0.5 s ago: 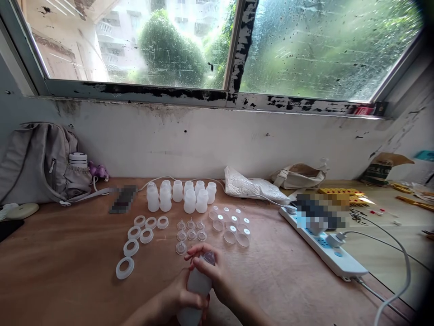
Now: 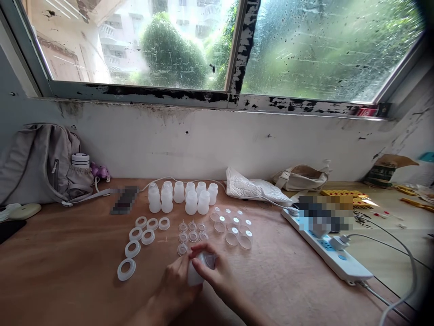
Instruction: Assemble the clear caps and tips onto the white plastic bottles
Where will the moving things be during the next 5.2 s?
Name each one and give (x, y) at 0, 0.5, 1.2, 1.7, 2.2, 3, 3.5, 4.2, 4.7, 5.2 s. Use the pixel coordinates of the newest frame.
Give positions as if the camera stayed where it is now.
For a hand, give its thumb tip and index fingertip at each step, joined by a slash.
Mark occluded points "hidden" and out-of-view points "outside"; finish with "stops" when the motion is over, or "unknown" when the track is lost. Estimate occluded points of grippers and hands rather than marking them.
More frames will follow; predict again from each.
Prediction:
white plastic bottle: (195, 273) (186, 252) (189, 256) (186, 258) (182, 265) (181, 270) (181, 273) (194, 263) (193, 266) (189, 263)
white screw ring with clear tip: (205, 261) (194, 245) (203, 245) (205, 247) (201, 259) (202, 269) (203, 271) (204, 246) (194, 254) (192, 242)
clear dome cap: (245, 239) (240, 230) (222, 227) (215, 245) (209, 258) (210, 268) (210, 270) (208, 238) (195, 248) (193, 237)
left hand: (197, 279)/(200, 260) (185, 261)/(187, 237) (193, 264)/(189, 243) (190, 265)/(190, 241) (185, 275)/(191, 248) (187, 284)/(192, 256) (187, 286)/(193, 259) (200, 272)/(199, 250) (206, 285)/(193, 247) (199, 237)/(195, 230)
right hand: (195, 261)/(193, 251) (237, 225)/(234, 221) (226, 224)/(223, 223) (216, 230)/(210, 241) (210, 239)/(204, 254) (210, 252)/(206, 268) (206, 259)/(205, 272) (216, 227)/(207, 234) (204, 244)/(200, 244) (211, 236)/(207, 236)

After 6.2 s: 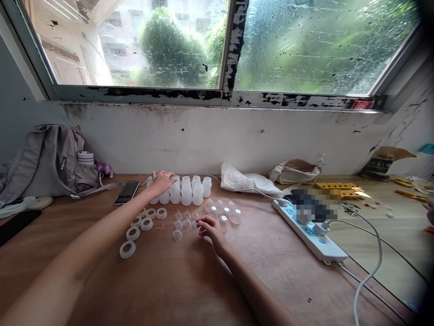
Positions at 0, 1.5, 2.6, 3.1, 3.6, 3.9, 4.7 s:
white screw ring: (128, 249) (134, 249) (185, 226) (186, 227) (181, 233) (185, 231) (186, 233)
clear silicone tip: (177, 235) (176, 234) (193, 229) (190, 226) (189, 229) stops
left hand: (176, 179)/(176, 178) (141, 246)/(145, 234) (188, 230)/(186, 220) (189, 233)/(186, 222) (187, 233)/(188, 222) (185, 231)/(187, 227) (186, 236)/(187, 232)
right hand: (199, 222)/(197, 222) (182, 237)/(179, 231) (194, 232)/(190, 224) (195, 232)/(192, 225) (190, 229)/(190, 223) (189, 232)/(187, 226) (188, 234)/(188, 232)

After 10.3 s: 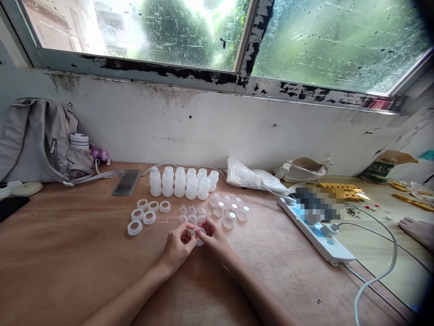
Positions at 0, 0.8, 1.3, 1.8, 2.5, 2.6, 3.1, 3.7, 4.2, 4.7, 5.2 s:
white screw ring: (199, 236) (195, 232) (195, 232) (196, 230) (192, 228) (191, 228) (189, 224) (193, 227) (200, 220) (201, 218) (198, 220)
clear silicone tip: (199, 235) (196, 230) (196, 230) (196, 227) (197, 225) (196, 226) (195, 225) (198, 227) (204, 219) (205, 218) (202, 220)
white plastic bottle: (191, 188) (191, 188) (191, 188) (191, 188) (191, 188) (191, 188) (191, 188) (191, 188) (192, 187) (186, 190) (170, 233)
left hand: (197, 236)/(198, 233) (193, 234)/(195, 227) (193, 236)/(196, 228) (193, 232)/(195, 224) (189, 226)/(190, 214) (189, 224)/(189, 214) (196, 230)/(192, 216) (198, 235)/(195, 220) (194, 194)/(194, 185) (184, 191)/(184, 190) (172, 232)/(162, 230)
right hand: (195, 229)/(200, 230) (195, 233)/(198, 229) (198, 231)/(198, 232) (198, 231)/(198, 227) (199, 227)/(199, 218) (198, 228)/(198, 220) (197, 229)/(194, 221) (199, 228)/(197, 223) (205, 219)/(203, 216) (207, 218)/(205, 215) (204, 220)/(203, 218)

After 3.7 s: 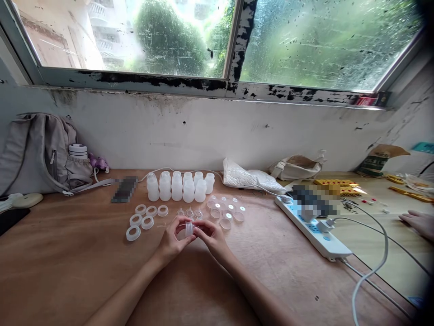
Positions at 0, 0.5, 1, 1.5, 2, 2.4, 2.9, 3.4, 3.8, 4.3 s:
white screw ring: (189, 229) (197, 222) (198, 221) (195, 223) (194, 224) (197, 225) (191, 228) (195, 234) stops
clear silicone tip: (194, 229) (200, 221) (201, 220) (198, 223) (199, 224) (202, 224) (197, 227) (201, 233) stops
white plastic bottle: (189, 191) (188, 191) (182, 194) (167, 237) (173, 236) (183, 235) (176, 235) stops
left hand: (195, 237)/(191, 223) (190, 197)/(190, 188) (179, 194)/(180, 194) (169, 235)/(159, 234) (179, 243)/(175, 223) (187, 245)/(184, 222) (179, 242)/(178, 223) stops
right hand: (195, 230)/(193, 226) (201, 221)/(199, 218) (203, 220)/(201, 218) (200, 222)/(199, 220) (200, 223)/(198, 220) (204, 222)/(200, 218) (199, 226)/(196, 221) (200, 221)/(203, 238) (199, 224)/(202, 240) (200, 224)/(207, 240)

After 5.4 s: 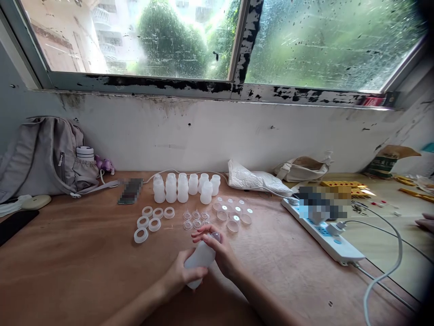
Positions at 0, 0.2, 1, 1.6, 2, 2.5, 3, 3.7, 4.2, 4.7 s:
white screw ring: (212, 241) (212, 243) (201, 231) (204, 235) (204, 236) (207, 245) (209, 249) (208, 203) (193, 183) (193, 183)
clear silicone tip: (216, 237) (217, 240) (207, 227) (211, 233) (211, 233) (214, 244) (215, 248) (214, 197) (193, 177) (193, 177)
white plastic bottle: (199, 258) (199, 261) (188, 238) (187, 242) (185, 241) (187, 248) (188, 253) (197, 214) (193, 193) (194, 193)
clear dome cap: hidden hidden (230, 215) (216, 232) (213, 233) (215, 244) (217, 248) (215, 196) (194, 177) (194, 177)
left hand: (204, 264)/(208, 264) (205, 271)/(206, 254) (190, 243)/(190, 226) (190, 248)/(190, 229) (192, 247)/(190, 230) (194, 256)/(191, 239) (197, 261)/(191, 243) (180, 234)/(176, 218) (155, 220)/(160, 216) (159, 228)/(166, 223)
right hand: (205, 237)/(201, 231) (204, 237)/(201, 235) (229, 211)/(229, 214) (216, 218)/(222, 235) (210, 226)/(207, 229) (213, 224)/(199, 236) (213, 230)/(201, 241) (215, 197)/(216, 188) (193, 182)/(194, 177) (196, 182)/(196, 174)

